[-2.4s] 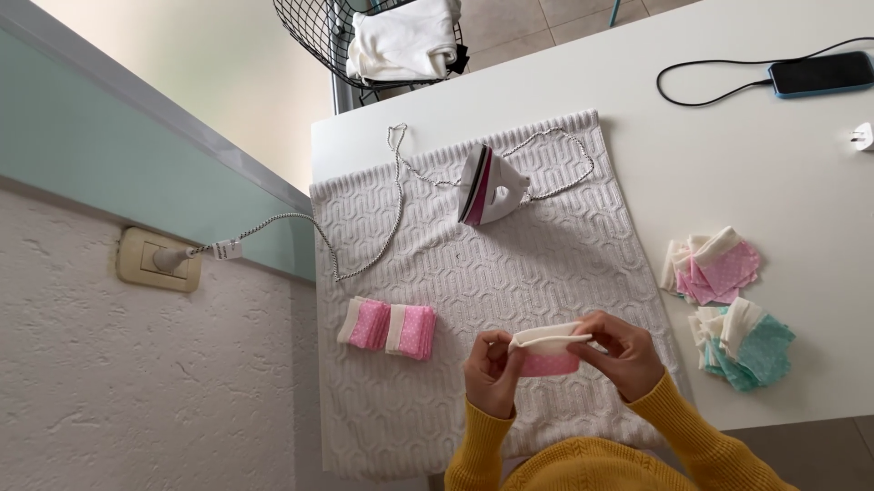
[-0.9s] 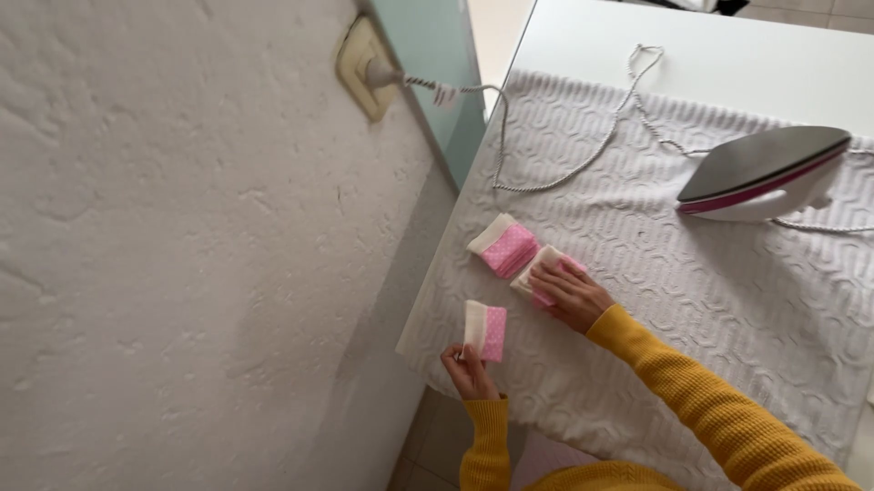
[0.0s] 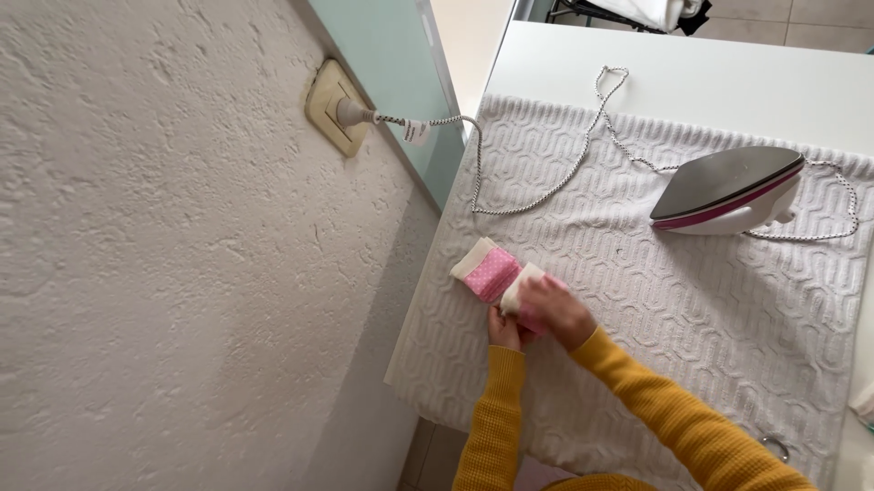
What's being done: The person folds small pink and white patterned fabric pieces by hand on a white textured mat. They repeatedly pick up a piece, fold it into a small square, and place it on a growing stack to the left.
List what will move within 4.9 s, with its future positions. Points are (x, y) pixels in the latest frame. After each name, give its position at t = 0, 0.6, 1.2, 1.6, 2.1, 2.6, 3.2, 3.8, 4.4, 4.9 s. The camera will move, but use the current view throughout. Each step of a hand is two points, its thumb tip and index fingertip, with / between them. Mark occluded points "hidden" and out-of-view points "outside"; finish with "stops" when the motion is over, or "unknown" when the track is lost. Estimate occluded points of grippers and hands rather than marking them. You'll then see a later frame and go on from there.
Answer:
pink dotted fabric piece with white cuff: outside outside outside outside outside outside (749, 396) (760, 404) (735, 419) (803, 443)
left hand: (508, 301)/(508, 296) (503, 303)/(502, 292) (568, 314)/(571, 292) (572, 310)/(567, 279) (739, 383)/(758, 355) (765, 413)/(793, 408) (726, 404)/(734, 398) (748, 391)/(730, 387) (759, 401)/(747, 376) (794, 479)/(803, 466)
right hand: (538, 303)/(524, 292) (534, 328)/(517, 309) (721, 376)/(717, 360) outside outside outside (767, 430)/(798, 422) (763, 444)/(790, 445) (725, 446)/(757, 448) (811, 416)/(855, 414)

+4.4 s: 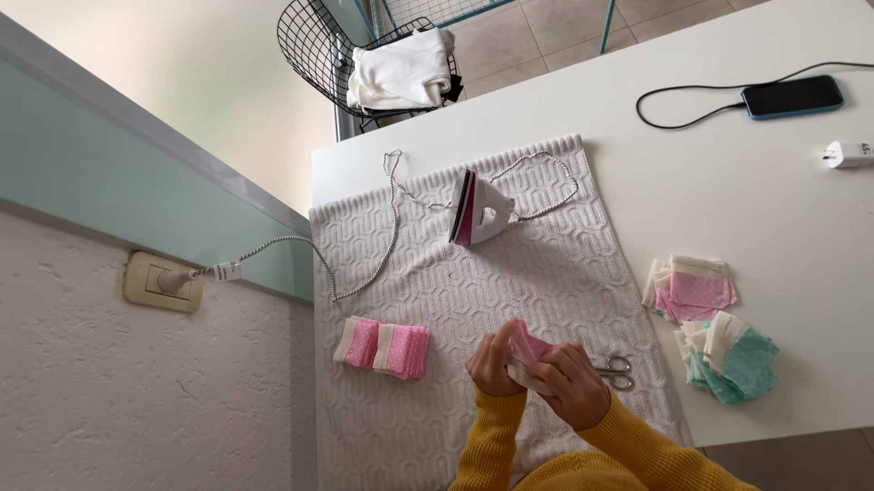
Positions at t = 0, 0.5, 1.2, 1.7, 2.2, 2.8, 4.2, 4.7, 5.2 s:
pink dotted fabric piece with white cuff: (530, 357) (575, 349) (563, 352) (565, 364) (539, 370) stops
left hand: (526, 336)/(509, 323) (575, 379)/(573, 366) (524, 343)/(541, 353) (528, 346)/(549, 357) (495, 347)/(522, 346) (530, 357)/(539, 344) (510, 350)/(513, 346) (521, 353)/(523, 359) (517, 345)/(511, 362)
right hand: (526, 382)/(535, 371) (557, 327)/(574, 311) (588, 336)/(586, 360) (579, 333)/(564, 349) (566, 369)/(545, 358) (544, 379)/(541, 324) (556, 390)/(556, 374) (572, 354)/(560, 343) (562, 352)/(563, 351)

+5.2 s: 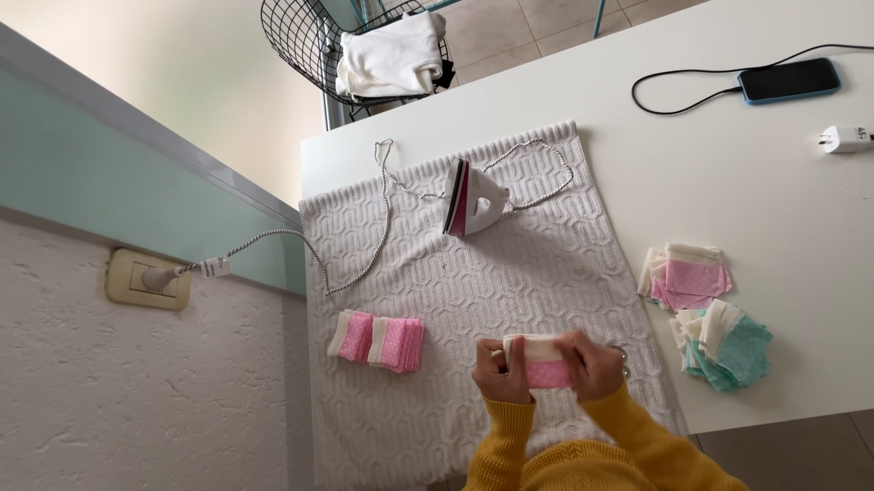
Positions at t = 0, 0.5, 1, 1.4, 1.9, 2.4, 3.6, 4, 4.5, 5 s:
pink dotted fabric piece with white cuff: (542, 361) (463, 356) (383, 355) (392, 343) stops
pink dotted fabric piece with white cuff: (695, 273) (695, 273) (695, 273) (695, 273) (691, 280) (644, 285) (549, 302) (531, 322) (532, 335) (549, 338)
pink dotted fabric piece with white cuff: hidden hidden hidden hidden hidden (664, 311) (600, 302) stops
left hand: (515, 336)/(509, 353) (447, 349)/(447, 363) (370, 355)/(357, 359) (433, 333)/(398, 315) (443, 333)/(429, 310) (605, 311)/(609, 293) (545, 323)/(519, 311) (519, 314)/(509, 323) (523, 318)/(506, 312) (528, 339)/(540, 337)
right hand: (561, 342)/(561, 341) (472, 330)/(471, 325) (378, 332)/(389, 320) (438, 313)/(438, 298) (702, 261)/(699, 246) (655, 295)/(651, 286) (549, 319)/(558, 304) (532, 334)/(537, 318) (523, 348)/(539, 324) (553, 325)/(555, 312)

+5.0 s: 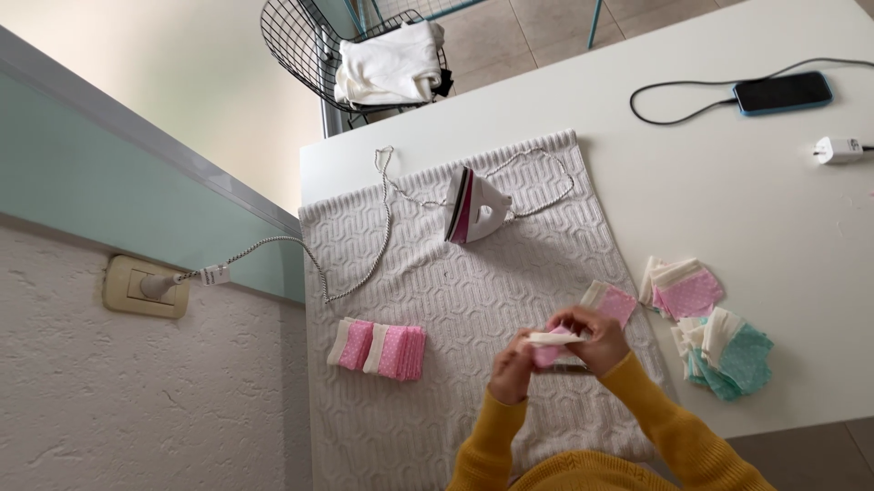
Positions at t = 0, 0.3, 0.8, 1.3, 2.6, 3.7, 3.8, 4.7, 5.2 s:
pink dotted fabric piece with white cuff: (552, 345) (549, 355) (563, 353) (559, 375) (526, 344) (547, 374) (550, 374) (559, 370) (563, 362)
left hand: (532, 347)/(544, 344) (514, 334)/(541, 351) (524, 345)/(547, 363) (526, 348)/(543, 354) (506, 373)/(473, 348) (525, 375)/(505, 350) (532, 376)/(517, 356) (526, 363)/(526, 353) (532, 360)/(538, 352)
right hand: (556, 333)/(558, 319) (580, 359)/(562, 360) (581, 333)/(572, 348) (578, 355)/(562, 362) (560, 347)/(572, 305) (562, 363)/(564, 349) (562, 366)/(563, 346) (574, 366)/(580, 327) (582, 355)/(585, 328)

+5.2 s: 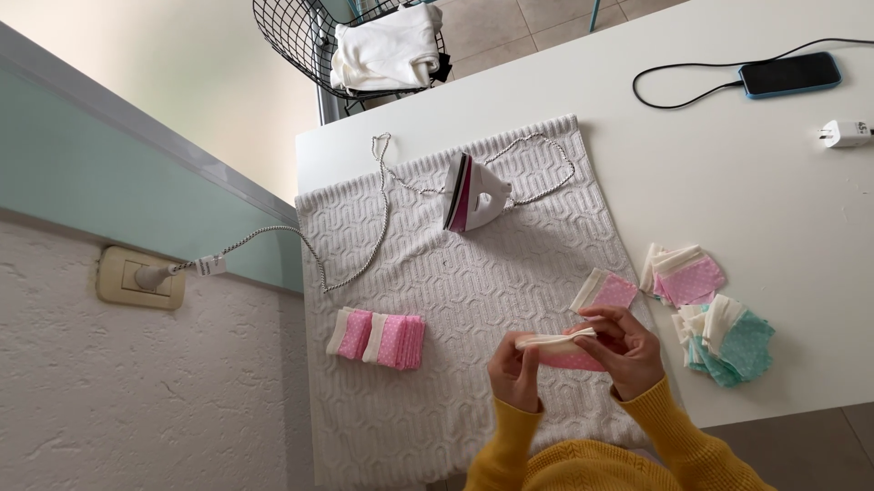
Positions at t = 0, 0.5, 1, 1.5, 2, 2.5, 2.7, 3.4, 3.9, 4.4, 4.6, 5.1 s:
pink dotted fabric piece with white cuff: (561, 349) (563, 348) (513, 345) (360, 393) (362, 384) stops
pink dotted fabric piece with white cuff: (605, 292) (605, 292) (605, 292) (592, 298) (561, 319) (492, 344) (483, 339) (472, 361) (495, 367) (501, 374) (528, 365) (513, 361)
left hand: (530, 348)/(536, 339) (530, 340)/(536, 349) (499, 361)/(497, 333) (345, 394)/(349, 390) (433, 344)/(424, 329) (492, 351)/(501, 344) (495, 353)/(500, 345) (494, 386)/(482, 361) (506, 355)/(490, 364) (507, 357)/(497, 353) (543, 394)/(538, 383) (482, 347)/(496, 359)
right hand: (581, 342)/(584, 315) (583, 319)/(584, 322) (511, 375)/(508, 364) (611, 293)/(615, 277) (580, 320)/(578, 311) (517, 335)/(527, 312) (495, 372)/(514, 347) (510, 365)/(511, 357) (511, 371)/(519, 364) (519, 359)/(529, 349) (532, 336)/(539, 319) (554, 351)/(536, 363)

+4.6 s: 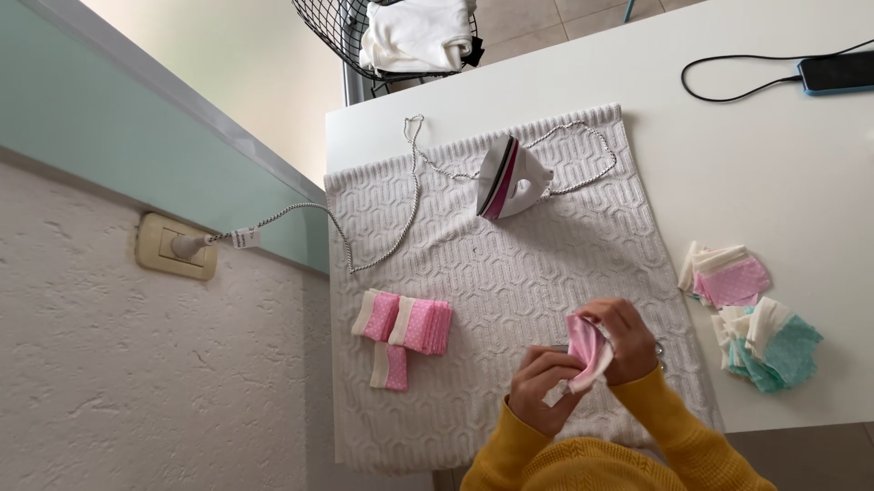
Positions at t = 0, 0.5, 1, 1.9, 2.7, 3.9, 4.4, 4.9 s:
pink dotted fabric piece with white cuff: (587, 353) (561, 352) (567, 354) (548, 359) (545, 364) (555, 360) (550, 364) (457, 378)
left hand: (589, 386)/(584, 374) (519, 335)/(535, 348) (527, 335)/(550, 343) (536, 353)/(540, 338) (522, 338)/(521, 334) (540, 343)/(531, 330) (516, 353)/(514, 356) (432, 380)/(430, 378)
right hand: (575, 327)/(585, 309) (593, 343)/(574, 354) (583, 327)/(567, 344) (556, 363)/(555, 338) (562, 385)/(559, 366) (557, 343)/(558, 339) (560, 339)/(558, 333) (506, 376)/(500, 349)

